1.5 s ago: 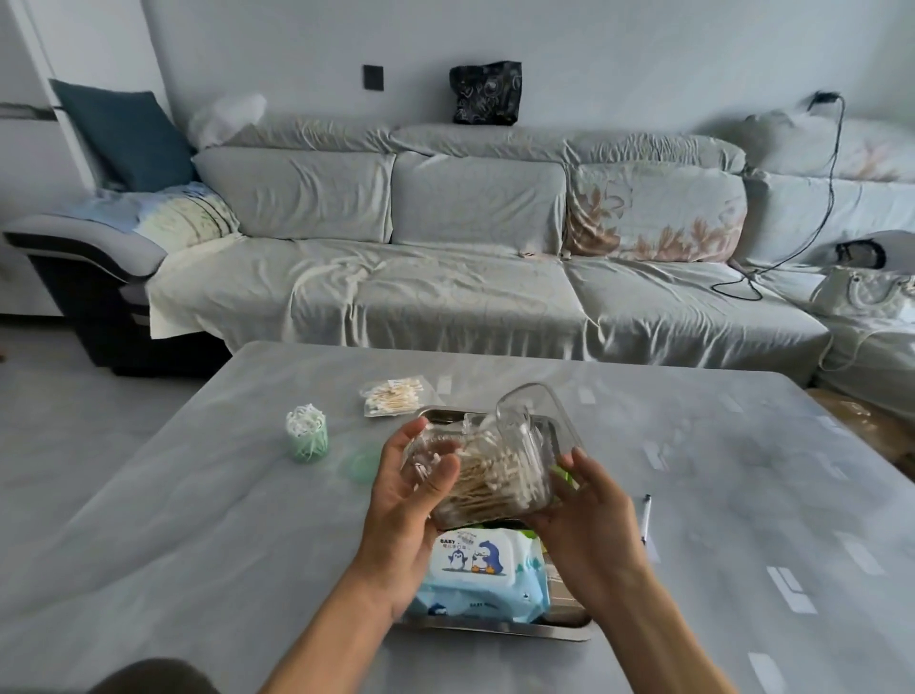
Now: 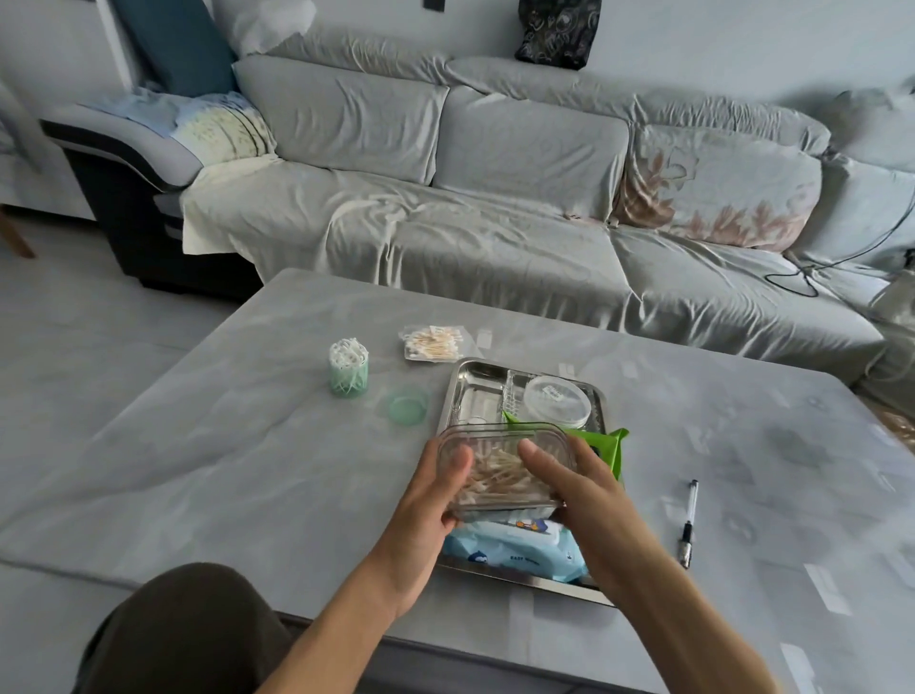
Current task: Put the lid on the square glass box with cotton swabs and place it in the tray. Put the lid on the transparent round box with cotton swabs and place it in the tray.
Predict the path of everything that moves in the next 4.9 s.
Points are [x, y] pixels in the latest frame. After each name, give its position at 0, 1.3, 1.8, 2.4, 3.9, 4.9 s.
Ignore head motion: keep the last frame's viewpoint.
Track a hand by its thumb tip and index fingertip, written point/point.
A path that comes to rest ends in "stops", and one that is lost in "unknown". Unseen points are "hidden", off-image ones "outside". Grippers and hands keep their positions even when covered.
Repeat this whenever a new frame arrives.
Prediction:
square clear cotton swab box: [493, 475] [506, 386] [490, 383] stops
square clear lid: [543, 458] [510, 352] [494, 357] stops
round green cotton swab box: [349, 369] [349, 369] [349, 369] [367, 372] [434, 431] [421, 437]
round translucent green lid: [406, 408] [406, 408] [406, 408] [406, 408] [474, 419] [457, 423]
left hand: [487, 462]/[489, 438] [506, 364]/[484, 375] [449, 365]/[438, 363] [380, 387]/[371, 357] [461, 468]/[441, 414] [450, 428]/[442, 407]
right hand: [521, 443]/[515, 436] [579, 420]/[578, 406] [518, 422]/[516, 417] [514, 445]/[508, 445] [471, 452]/[469, 392] [461, 459]/[451, 390]

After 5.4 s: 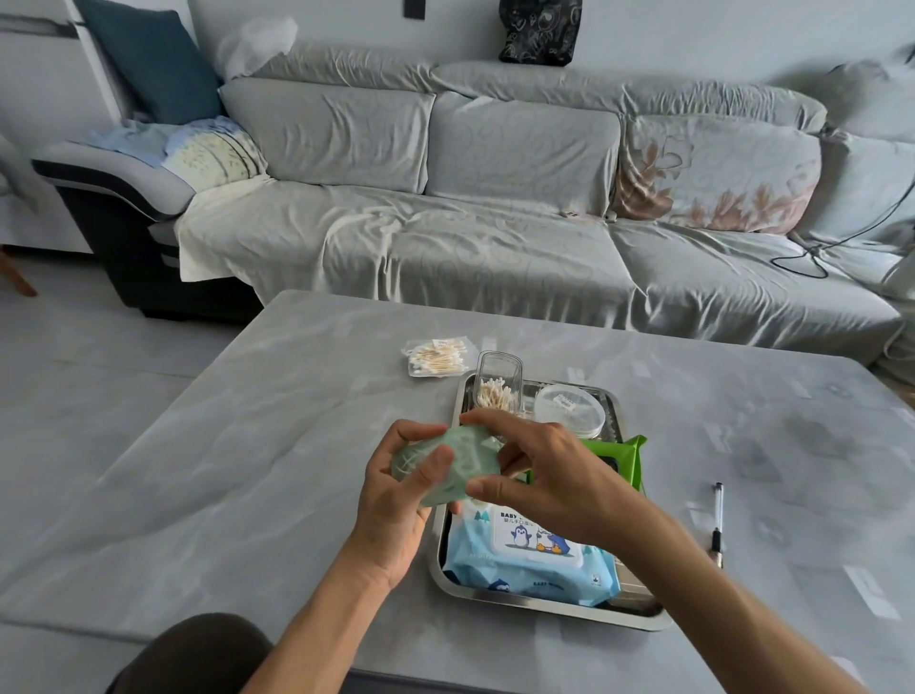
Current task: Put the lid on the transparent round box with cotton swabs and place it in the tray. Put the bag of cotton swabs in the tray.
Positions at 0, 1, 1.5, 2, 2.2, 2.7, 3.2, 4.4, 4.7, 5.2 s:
round green cotton swab box: [432, 467] [499, 477] [545, 543] [529, 507] [524, 481] [583, 385] [577, 392] stops
round translucent green lid: [473, 454] [504, 442] [551, 505] [531, 467] [526, 443] [589, 362] stops
plastic bag of cotton swabs: [439, 356] [439, 356] [439, 356] [439, 356] [439, 356] [439, 356] [439, 356] [561, 475] [549, 529] [590, 539]
left hand: [460, 458]/[447, 437] [491, 465]/[500, 430] [550, 582]/[544, 487] [519, 538]/[521, 436] [522, 518]/[499, 419] [490, 476]/[488, 433] [457, 452]/[455, 421] [506, 482]/[512, 464] [524, 459]/[506, 453] [580, 563]/[567, 500]
right hand: [464, 482]/[460, 417] [466, 506]/[500, 413] [531, 588]/[552, 483] [526, 518]/[543, 445] [517, 485]/[535, 430] [566, 400]/[600, 364] [504, 425]/[519, 386] [599, 480]/[621, 439] [598, 525]/[604, 498] [717, 539]/[734, 518]

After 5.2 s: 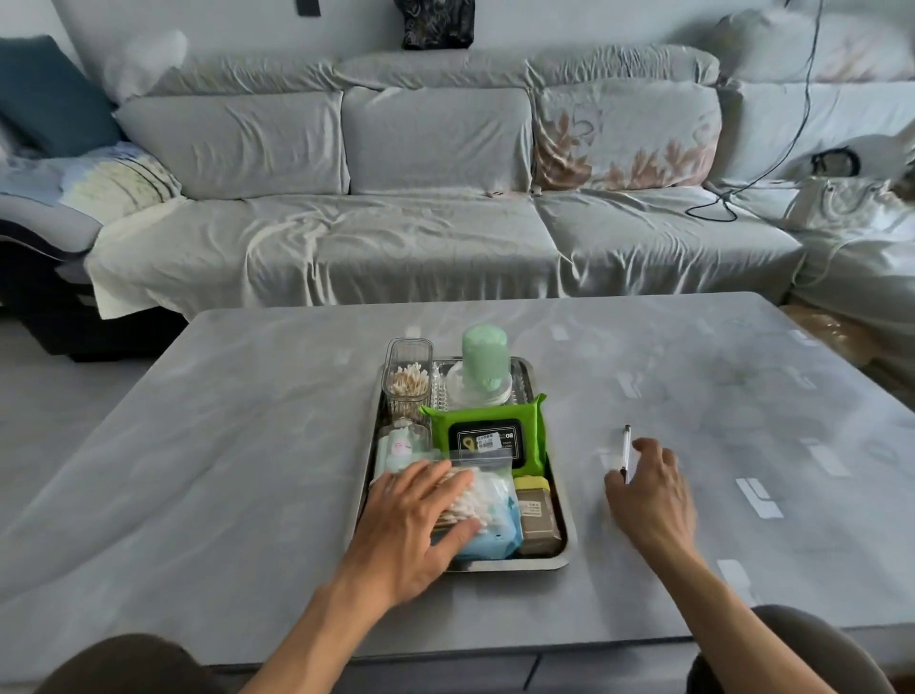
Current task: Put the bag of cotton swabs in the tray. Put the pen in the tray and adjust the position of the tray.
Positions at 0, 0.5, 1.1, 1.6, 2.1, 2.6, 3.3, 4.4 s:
square clear cotton swab box: [407, 388] [407, 388] [407, 388] [407, 388] [407, 388] [407, 388] [407, 388] [207, 331]
square clear lid: [410, 355] [410, 355] [410, 355] [410, 355] [410, 355] [410, 355] [410, 355] [209, 307]
round green cotton swab box: [486, 365] [486, 365] [486, 365] [486, 365] [486, 365] [486, 365] [486, 365] [270, 306]
round translucent green lid: [485, 339] [485, 339] [485, 339] [485, 339] [485, 339] [485, 339] [485, 339] [265, 285]
plastic bag of cotton swabs: [469, 495] [480, 496] [486, 500] [486, 500] [486, 500] [486, 500] [486, 500] [159, 381]
black and white pen: [626, 458] [583, 463] [583, 435] [541, 393] hidden hidden hidden hidden
rectangular metal tray: [457, 458] [457, 458] [457, 458] [457, 458] [457, 458] [457, 458] [416, 447] [249, 383]
left hand: [478, 520]/[470, 465] [477, 517]/[468, 468] [529, 450]/[518, 400] [527, 462]/[522, 412] [526, 465]/[520, 412] [493, 439]/[482, 397] [305, 501]/[300, 522] [139, 440]/[149, 445]
right hand: [617, 476]/[633, 454] [583, 495]/[581, 500] [580, 457]/[576, 462] [540, 402]/[543, 412] [550, 423]/[545, 425] [568, 455]/[562, 450] [507, 497]/[515, 519] [319, 405]/[322, 422]

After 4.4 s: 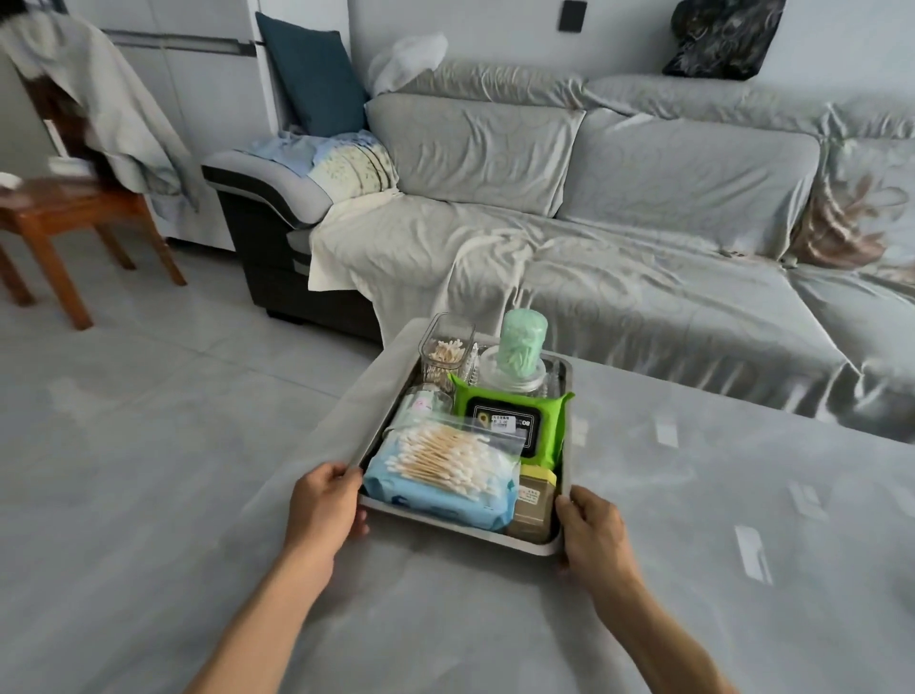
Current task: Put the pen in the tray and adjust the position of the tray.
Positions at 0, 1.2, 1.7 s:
square clear cotton swab box: [445, 358] [422, 325] [422, 325]
square clear lid: [450, 329] [426, 303] [426, 302]
round green cotton swab box: [520, 349] [491, 319] [491, 319]
round translucent green lid: [525, 323] [495, 294] [494, 294]
plastic bag of cotton swabs: [449, 458] [373, 401] [376, 403]
rectangular metal tray: [475, 436] [425, 394] [426, 394]
left hand: [352, 471]/[360, 481] [326, 435]/[338, 436] [325, 436]/[336, 440]
right hand: [560, 502]/[562, 530] [494, 442]/[493, 471] [493, 439]/[495, 455]

